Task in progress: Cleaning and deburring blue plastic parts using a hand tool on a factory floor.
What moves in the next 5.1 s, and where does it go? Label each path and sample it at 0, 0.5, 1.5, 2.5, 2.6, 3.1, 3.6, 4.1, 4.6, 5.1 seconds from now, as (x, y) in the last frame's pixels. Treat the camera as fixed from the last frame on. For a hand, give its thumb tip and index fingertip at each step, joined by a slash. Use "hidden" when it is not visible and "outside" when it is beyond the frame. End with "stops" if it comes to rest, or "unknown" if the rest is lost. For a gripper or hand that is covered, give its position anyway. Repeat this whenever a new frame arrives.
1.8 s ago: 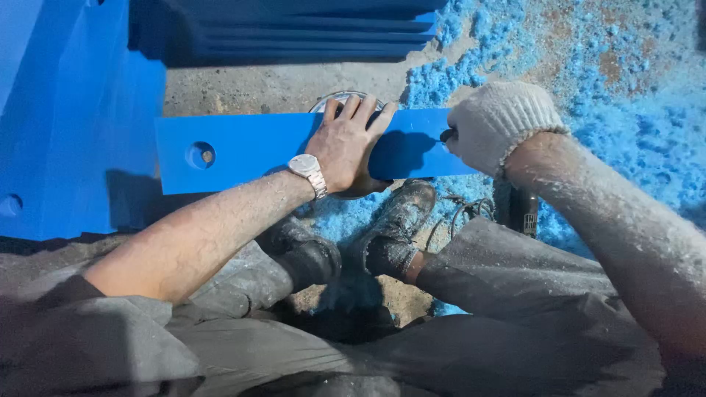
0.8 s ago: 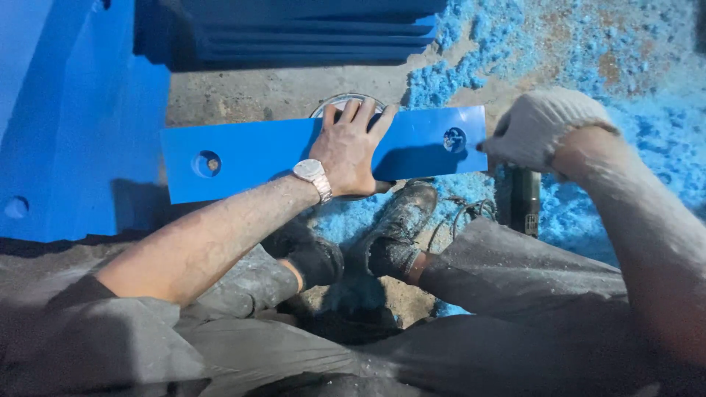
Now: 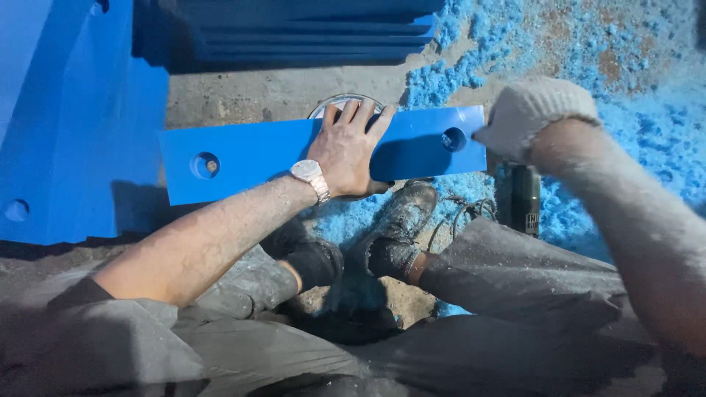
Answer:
small black-handled deburring tool: (475, 136) (491, 127) (470, 115) (451, 122) (449, 123) (458, 115) (482, 141) (457, 118) (481, 113) (415, 149)
blue plastic plate with two holes: (324, 152) (348, 158) (328, 159) (327, 157) (326, 158) (327, 158) (328, 159) (331, 159) (325, 157) (189, 141)
left hand: (389, 193)/(390, 104) (326, 242)/(401, 202) (380, 191)/(385, 104) (381, 192)/(393, 104) (379, 194)/(394, 104) (386, 194)/(394, 105) (383, 195)/(393, 106) (383, 193)/(394, 105) (378, 192)/(390, 102) (231, 175)/(226, 79)
right hand: (475, 130)/(507, 145) (506, 134)/(521, 119) (475, 121)/(485, 112) (447, 124)/(468, 118) (450, 122)/(472, 119) (457, 116)/(487, 101) (481, 145)/(510, 144) (461, 118)/(472, 101) (501, 115)/(509, 118) (435, 156)/(439, 149)

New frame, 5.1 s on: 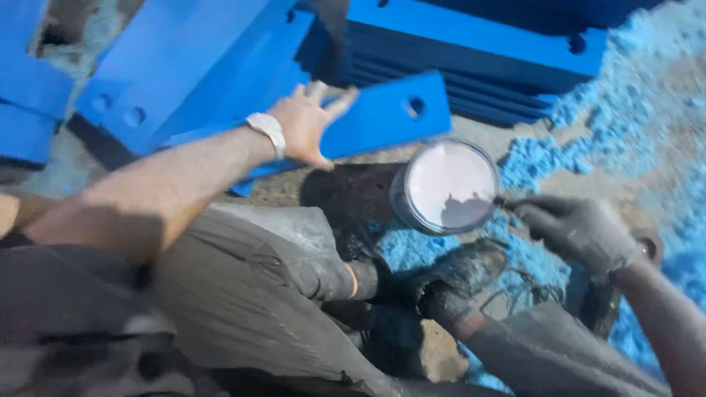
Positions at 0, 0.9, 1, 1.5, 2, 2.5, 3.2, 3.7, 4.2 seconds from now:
small black-handled deburring tool: (504, 202) (464, 219) (462, 219) (464, 220) (528, 194) (582, 201) (565, 197) (572, 213) (541, 216)
blue plastic plate with two holes: (314, 132) (270, 124) stops
blue plastic plate with two holes: (474, 31) (474, 31) (474, 31) (471, 49) (467, 92) (437, 175) (441, 184) (440, 179) (448, 179)
left hand: (327, 171)/(356, 89) (387, 89)/(398, 50) (400, 67)/(404, 13) (439, 87)/(459, 13) (433, 137)/(431, 57) (411, 219)/(422, 144) (445, 218)/(493, 158) (448, 220)/(497, 157) (477, 236)/(509, 156)
right hand: (526, 215)/(528, 209) (476, 231)/(473, 221) (476, 230)/(477, 221) (476, 233)/(467, 222) (549, 206)/(541, 199) (595, 212)/(599, 195) (572, 202)/(580, 201) (573, 218)/(590, 231) (564, 222)/(572, 232)

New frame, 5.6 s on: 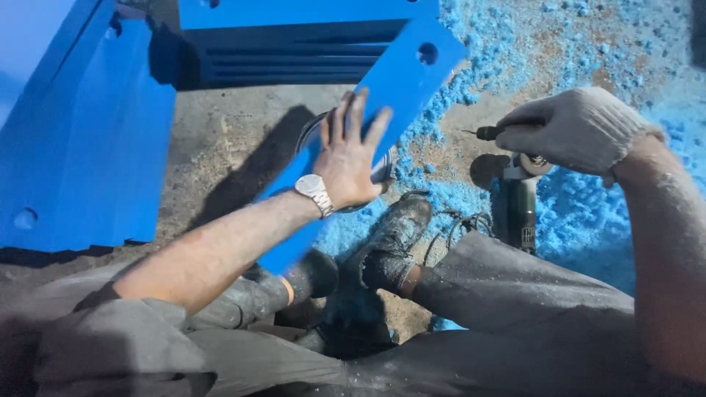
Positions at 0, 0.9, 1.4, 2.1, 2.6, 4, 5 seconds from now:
small black-handled deburring tool: (488, 132) (467, 121) (477, 144) (457, 121) (499, 98) (456, 131) (436, 137)
blue plastic plate with two holes: (351, 149) (329, 150) (324, 147) (331, 151) (324, 151) (153, 162) (169, 156)
left hand: (375, 187)/(394, 124) (366, 185)/(382, 104) (378, 185)/(384, 101) (365, 182)/(386, 104) (363, 190)/(374, 104) (212, 172)/(154, 109) (281, 63)/(269, 18)
right hand: (507, 141)/(515, 123) (473, 126)/(491, 124) (479, 150)/(499, 151) (459, 122)/(489, 112) (513, 103)/(531, 97) (465, 141)/(481, 130) (449, 146)/(453, 135)

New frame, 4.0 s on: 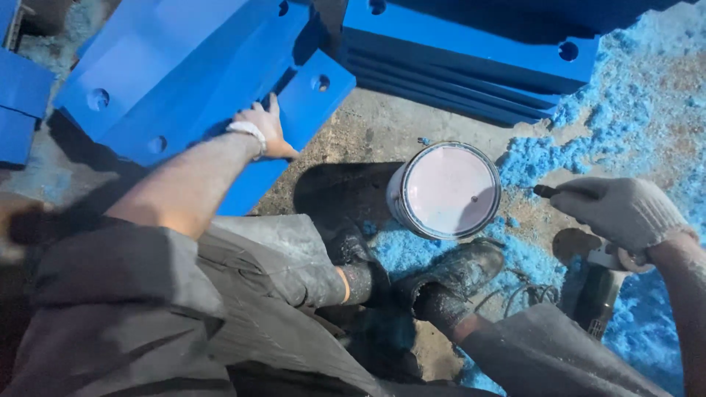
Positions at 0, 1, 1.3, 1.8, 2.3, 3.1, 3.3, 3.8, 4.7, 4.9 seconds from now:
small black-handled deburring tool: (545, 191) (529, 191) (532, 194) (569, 170) (576, 200) (575, 192) (580, 199) (554, 215) (584, 197) (608, 188)
blue plastic plate with two holes: (270, 138) (288, 138) stops
blue plastic plate with two holes: (469, 39) (469, 39) (486, 46) (485, 73) (477, 175) (470, 176) (470, 175) (467, 172) (469, 172) (459, 175)
left hand: (297, 158)/(267, 89) (395, 81)/(400, 40) (398, 71)/(391, 5) (420, 116)/(411, 50) (385, 203)/(400, 130) (452, 216)/(490, 148) (459, 220)/(495, 148) (454, 211)/(495, 142) (459, 214)/(498, 143) (452, 221)/(492, 148)
right hand: (555, 204)/(570, 198) (541, 205)/(545, 195) (544, 208)/(549, 198) (584, 186)/(584, 172) (591, 211)/(584, 195) (579, 199)/(589, 202) (584, 209)/(599, 221) (566, 220)/(584, 242) (586, 195)/(623, 206) (629, 198)/(640, 195)

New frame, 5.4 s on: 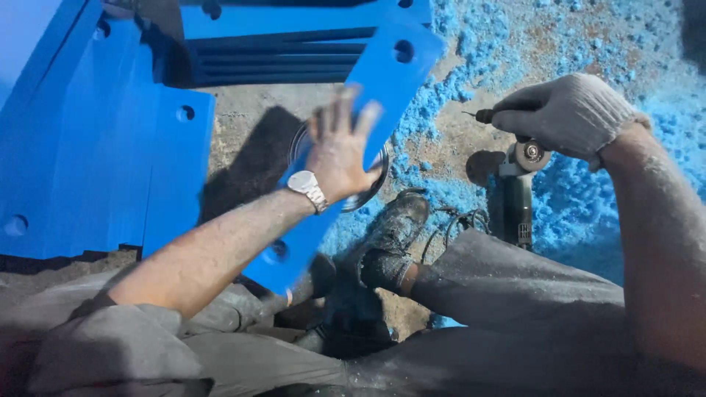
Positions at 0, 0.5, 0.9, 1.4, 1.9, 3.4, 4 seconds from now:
small black-handled deburring tool: (485, 116) (478, 119) (475, 110) (474, 133) (449, 118) (463, 120) (455, 136)
blue plastic plate with two holes: (342, 152) (329, 145) (328, 147) (325, 146) (329, 151) (177, 174) (184, 147)
blue plastic plate with two holes: (306, 17) (306, 17) (306, 17) (306, 17) (306, 17) (306, 17) outside
left hand: (379, 180)/(388, 130) (373, 182)/(381, 99) (375, 183)/(373, 94) (370, 178)/(375, 92) (375, 190)/(384, 97) (206, 174)/(170, 141) (283, 53)/outside
right hand: (499, 124)/(510, 110) (486, 126)/(491, 113) (477, 115)/(490, 108) (479, 141)/(496, 146) (449, 118)/(467, 111) (478, 129)/(486, 117) (465, 141)/(469, 135)

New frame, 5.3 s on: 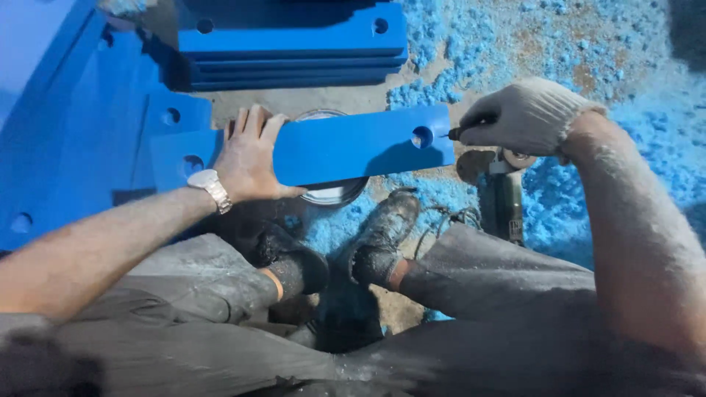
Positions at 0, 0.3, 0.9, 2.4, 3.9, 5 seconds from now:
small black-handled deburring tool: (456, 133) (444, 135) (452, 126) (470, 125) (461, 127) (460, 125)
left hand: (299, 192)/(285, 118) (355, 188)/(354, 109) (358, 188)/(370, 114) (368, 184)/(380, 109) (358, 183)/(374, 110) (381, 195)/(379, 109)
right hand: (466, 138)/(468, 123) (451, 140)/(458, 129) (452, 132)/(468, 130) (482, 122)/(496, 123) (464, 129)/(477, 126) (460, 123)/(488, 117)

